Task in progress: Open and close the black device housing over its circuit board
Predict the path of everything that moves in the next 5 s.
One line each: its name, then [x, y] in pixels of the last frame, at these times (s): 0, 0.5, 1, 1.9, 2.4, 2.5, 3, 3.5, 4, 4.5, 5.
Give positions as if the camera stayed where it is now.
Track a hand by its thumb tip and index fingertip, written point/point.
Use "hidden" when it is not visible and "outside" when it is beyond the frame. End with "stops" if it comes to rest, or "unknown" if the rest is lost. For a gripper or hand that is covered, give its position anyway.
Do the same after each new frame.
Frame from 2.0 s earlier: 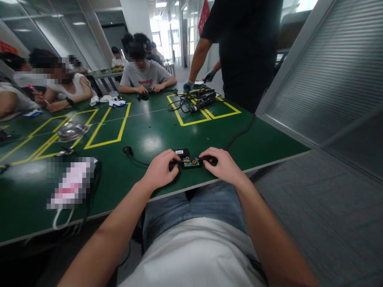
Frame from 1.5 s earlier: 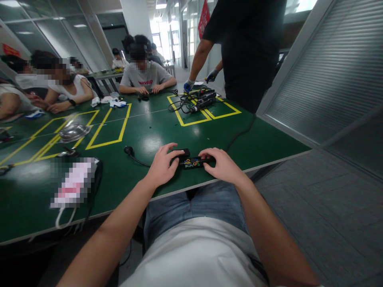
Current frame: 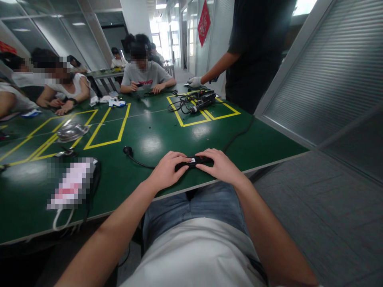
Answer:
black housing cover with white label: [191, 160] [190, 161] [188, 156] [179, 151] [179, 151] [179, 151] [180, 151] [190, 160] [190, 160] [180, 151] [181, 153]
left hand: [188, 166]/[193, 162] [185, 167]/[190, 163] [182, 162]/[185, 157] [172, 169]/[179, 165] [172, 168]/[179, 166] [172, 168]/[179, 166] [176, 156]/[179, 153] [184, 165]/[190, 162] [186, 166]/[191, 162] [174, 157]/[177, 153] [174, 169]/[180, 166]
right hand: [196, 165]/[193, 159] [195, 165]/[191, 158] [198, 165]/[195, 156] [203, 162]/[195, 162] [203, 163]/[195, 162] [203, 163]/[195, 162] [206, 166]/[195, 156] [198, 166]/[194, 158] [196, 165]/[194, 159] [203, 165]/[196, 159] [201, 164]/[195, 163]

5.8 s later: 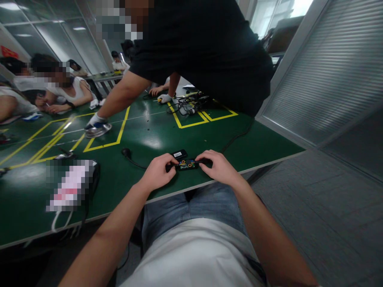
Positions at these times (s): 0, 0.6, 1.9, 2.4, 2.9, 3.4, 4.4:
black housing cover with white label: [180, 155] [181, 154] [190, 162] [186, 155] [180, 155] [180, 155] [188, 158]
left hand: [172, 167]/[178, 166] [176, 161]/[182, 157] [186, 168]/[193, 163] [179, 160]/[182, 154] [173, 169]/[178, 166] [173, 166]/[177, 164] [184, 163]/[188, 158]
right hand: [200, 164]/[194, 163] [202, 165]/[195, 162] [195, 167]/[192, 160] [197, 166]/[193, 156] [200, 164]/[194, 164] [199, 163]/[194, 162] [202, 167]/[194, 154]

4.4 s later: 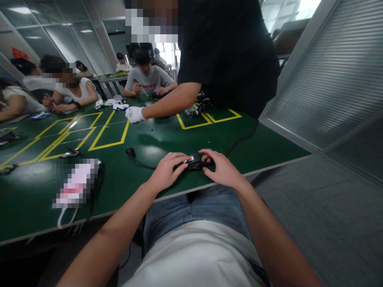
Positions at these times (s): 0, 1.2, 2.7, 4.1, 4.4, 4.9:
black housing cover with white label: [191, 159] [183, 157] [183, 161] [176, 155] [179, 157] [179, 158]
corded black housing base with circuit board: [193, 166] [192, 169] [191, 174] [185, 169] stops
left hand: [186, 164]/[190, 159] [177, 161]/[181, 160] [179, 168]/[183, 163] [172, 162]/[173, 157] [170, 163]/[175, 159] [171, 170]/[179, 166]
right hand: [205, 169]/[197, 155] [204, 169]/[199, 169] [205, 170]/[202, 175] [197, 168]/[192, 162] [198, 166]/[195, 167] [198, 163]/[193, 166]

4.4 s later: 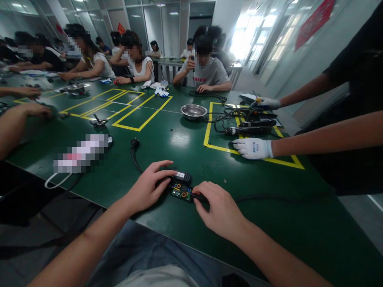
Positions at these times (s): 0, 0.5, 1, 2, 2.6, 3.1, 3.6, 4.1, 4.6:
black housing cover with white label: [181, 176] [180, 177] [182, 177] [184, 192] [182, 190] [186, 191] [182, 191] stops
left hand: [168, 178]/[177, 174] [163, 187]/[175, 188] [163, 180]/[177, 179] [173, 197]/[187, 192] unknown
right hand: [198, 199]/[193, 199] [198, 197]/[191, 198] [199, 199]/[192, 203] [192, 199]/[188, 191] stops

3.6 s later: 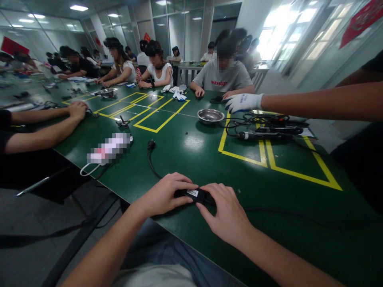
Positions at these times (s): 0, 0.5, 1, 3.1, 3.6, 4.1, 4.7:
black housing cover with white label: [193, 193] [193, 193] [193, 195] [195, 179] [195, 178] [194, 191] [195, 197]
left hand: [194, 202]/[199, 191] [193, 202]/[199, 190] [193, 207]/[198, 193] [181, 194]/[184, 195] [190, 183]/[195, 180] [192, 197]/[200, 186] [195, 205]/[201, 194]

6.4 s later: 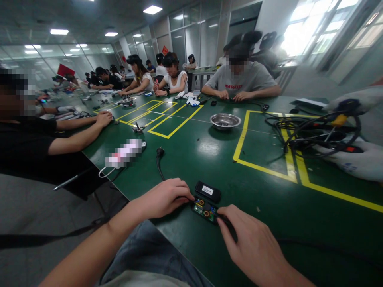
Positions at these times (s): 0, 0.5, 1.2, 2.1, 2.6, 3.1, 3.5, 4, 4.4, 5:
black housing cover with white label: [208, 191] [209, 190] [207, 208] [206, 189] [204, 191] [204, 191] [207, 192] [208, 199] [210, 210] [209, 211]
corded black housing base with circuit board: [205, 210] [205, 209] [206, 214] [204, 207] [203, 208] [205, 210] [206, 210] [206, 213] [209, 216] [209, 218]
left hand: [189, 200]/[194, 204] [208, 196]/[217, 189] [206, 217]/[213, 208] [204, 195]/[211, 189] [188, 199]/[194, 199] [191, 202]/[195, 205] [203, 195]/[209, 194] [203, 207]/[216, 196] [205, 216]/[216, 206] [203, 217]/[213, 208]
right hand: [223, 216]/[216, 220] [221, 214]/[218, 222] [214, 219]/[213, 212] [220, 216]/[214, 210] [220, 213]/[214, 220] [221, 216]/[215, 220] [220, 215]/[215, 221] [220, 215]/[223, 200] [217, 215]/[217, 212] [216, 219]/[216, 209]

